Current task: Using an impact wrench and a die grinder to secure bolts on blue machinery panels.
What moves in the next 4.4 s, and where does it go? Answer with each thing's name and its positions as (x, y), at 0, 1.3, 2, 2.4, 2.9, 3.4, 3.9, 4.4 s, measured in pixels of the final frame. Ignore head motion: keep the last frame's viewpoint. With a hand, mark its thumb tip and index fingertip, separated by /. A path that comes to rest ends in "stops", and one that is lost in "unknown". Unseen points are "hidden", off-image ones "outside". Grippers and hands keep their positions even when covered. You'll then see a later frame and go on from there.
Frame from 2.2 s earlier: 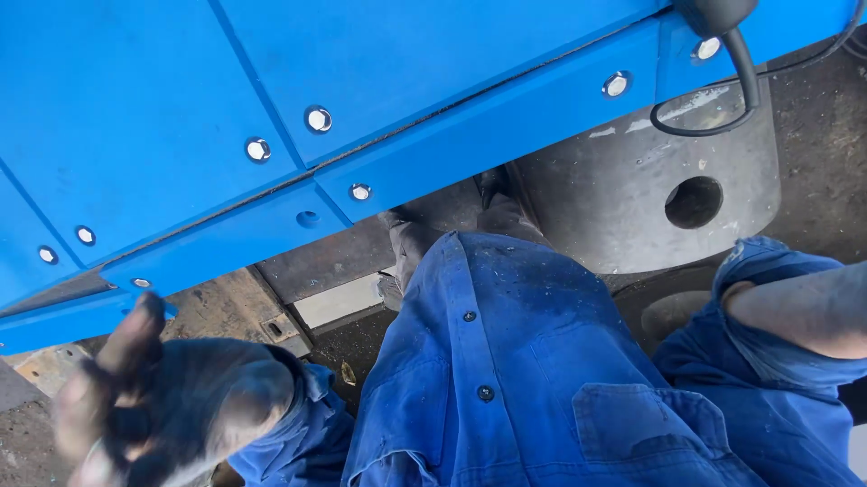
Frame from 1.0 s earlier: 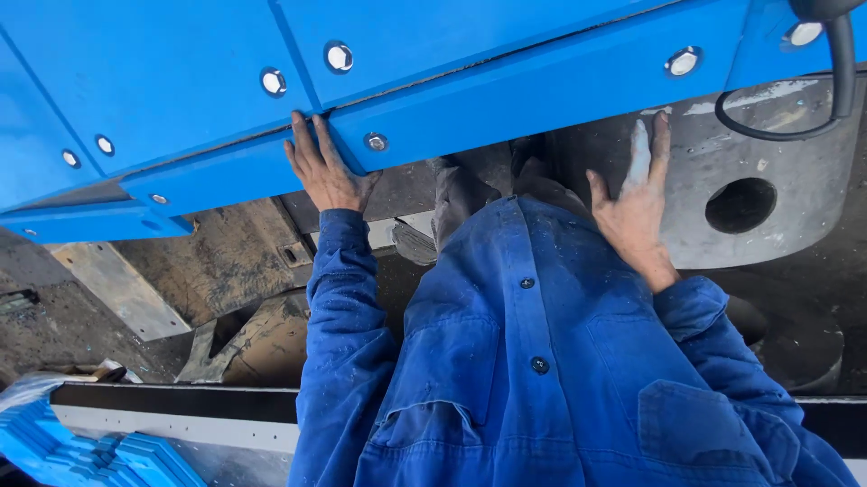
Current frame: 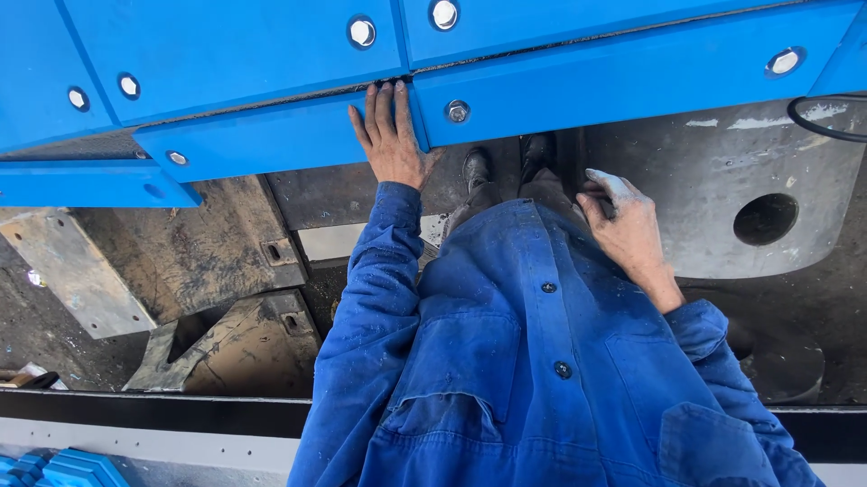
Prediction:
left hand: (449, 151)/(402, 85) (433, 146)/(395, 82) (423, 145)/(346, 87) (420, 151)/(353, 82) (433, 148)/(360, 88) (444, 144)/(391, 87) (444, 148)/(393, 83) (443, 140)/(391, 82)
right hand: (581, 197)/(589, 171) (508, 187)/(513, 157) (476, 203)/(480, 171) (452, 211)/(449, 180) (477, 200)/(479, 170) (490, 191)/(494, 160) (495, 202)/(498, 171) (500, 207)/(503, 178)

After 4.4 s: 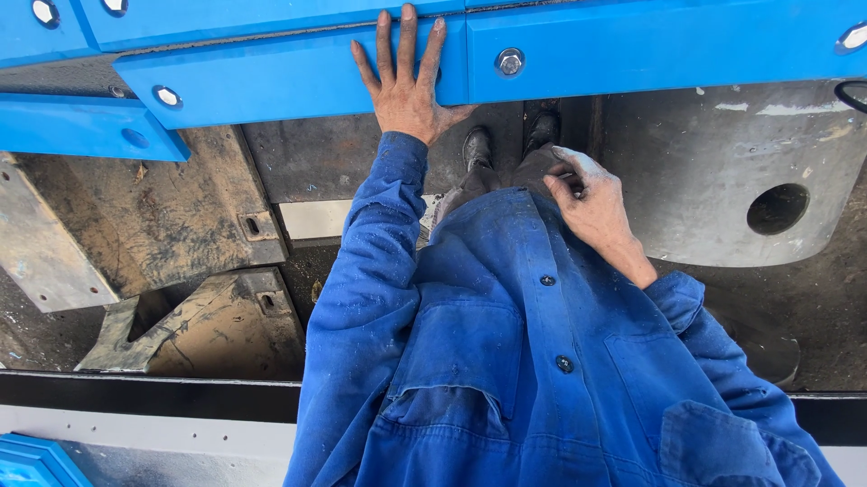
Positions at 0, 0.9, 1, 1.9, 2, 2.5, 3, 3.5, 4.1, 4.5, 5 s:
silver hex bolt: (855, 37) (855, 37) (855, 37) outside outside (858, 34) (859, 38) (859, 33) (863, 29) outside outside
left hand: (482, 105)/(444, 25) (486, 108)/(433, 21) (493, 107)/(440, 22) (541, 109)/(508, 25) (533, 110)/(517, 22) (539, 105)/(529, 12) (522, 99)/(472, 21) (541, 112)/(494, 26) (516, 70)/(512, 48) (526, 74)/(508, 57) (555, 105)/(518, 37)
right hand: (548, 180)/(553, 148) (573, 190)/(580, 161) (579, 190)/(589, 162) outside outside outside (854, 50)/outside (850, 56)/(866, 51) (862, 51)/outside (866, 38)/outside outside

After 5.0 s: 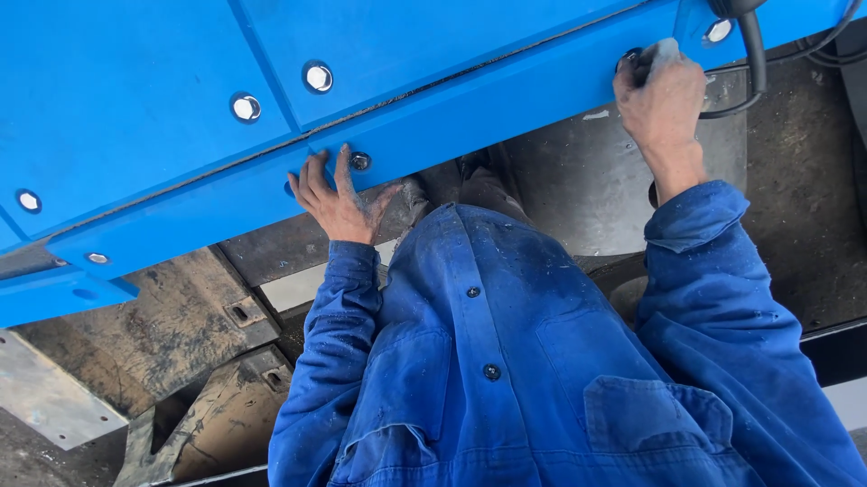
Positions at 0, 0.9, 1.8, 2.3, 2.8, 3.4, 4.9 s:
left hand: (402, 186)/(343, 150) (404, 190)/(353, 136) (532, 151)/(501, 79) (580, 117)/(591, 33) (559, 131)/(570, 59) (346, 170)/(298, 137) (466, 168)/(391, 107)
right hand: (629, 63)/(644, 69) (703, 61)/(731, 42) (705, 43)/(736, 37) (705, 31)/(731, 36) (706, 52)/(730, 48) (712, 66)/(726, 59) (712, 34)/(738, 40)

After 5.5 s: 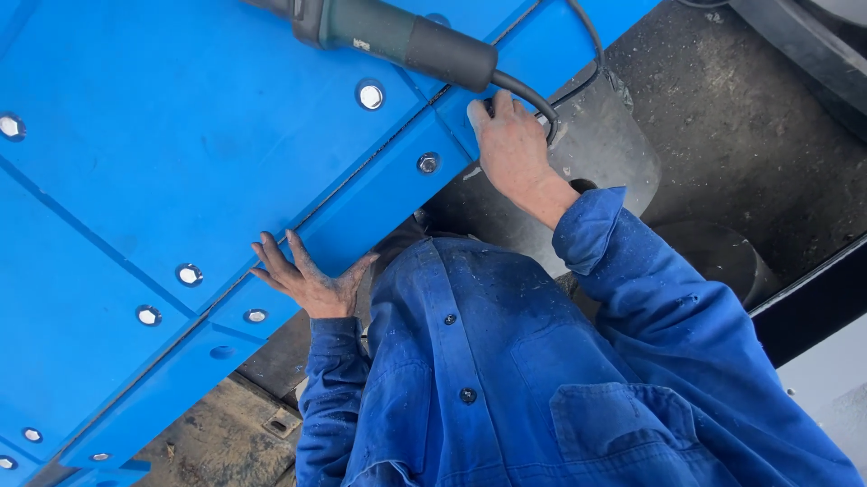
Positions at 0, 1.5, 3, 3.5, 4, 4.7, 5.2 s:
silver hex bolt: (488, 107) (481, 110) (486, 111) (546, 165) (517, 191) (409, 185) (226, 126)
silver flat washer: hidden (480, 110) (480, 110) (483, 106) (486, 150) (400, 173) (221, 109)
left hand: (379, 257)/(290, 233) (444, 200)/(393, 146) (470, 181)/(442, 137) (497, 138)/(484, 107) (484, 157)/(478, 149) (392, 176)/(392, 170) (244, 125)/(212, 105)
right hand: (488, 132)/(488, 116) (475, 123)/(492, 115) (490, 127)/(503, 110) (546, 175)/(560, 164) (526, 201)/(526, 194) (423, 201)/(430, 177) (440, 83)/(459, 12)

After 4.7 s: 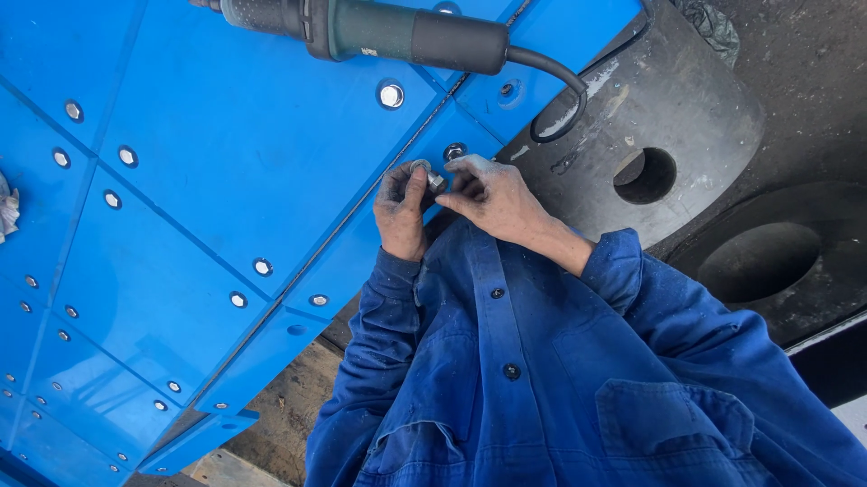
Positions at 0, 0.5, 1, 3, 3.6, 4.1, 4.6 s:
green and black Makita die grinder: (366, 27) (369, 35) (363, 14) hidden (625, 286) (643, 265) (662, 254)
silver hex bolt: (435, 181) (275, 140) (277, 149) stops
silver flat washer: (425, 170) (267, 127) stops
left hand: (417, 174)/(420, 166) (288, 138)/(261, 124) (313, 179)/(289, 174) (566, 222)/(576, 198) (561, 194)/(586, 197) (551, 158)/(578, 171) (549, 145)/(576, 157)
right hand: (445, 198)/(452, 173) (434, 87)/(439, 15) (358, 79)/outside unknown

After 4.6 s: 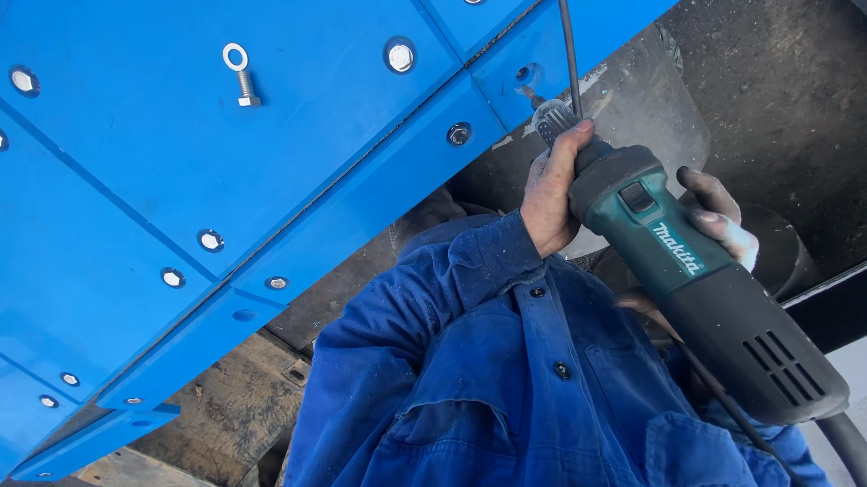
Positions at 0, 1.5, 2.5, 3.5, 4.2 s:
green and black Makita die grinder: (673, 250) (623, 216) (631, 202) (662, 153) (683, 137)
left hand: (577, 127)/(598, 145) (548, 101)/(580, 119) (545, 98)/(588, 109) (559, 102)/(585, 79) (563, 76)/(603, 92)
right hand: (628, 289)/(700, 192) (584, 244)/(627, 165) (630, 163)/(625, 130) (590, 203)/(641, 112) (608, 195)/(689, 116)

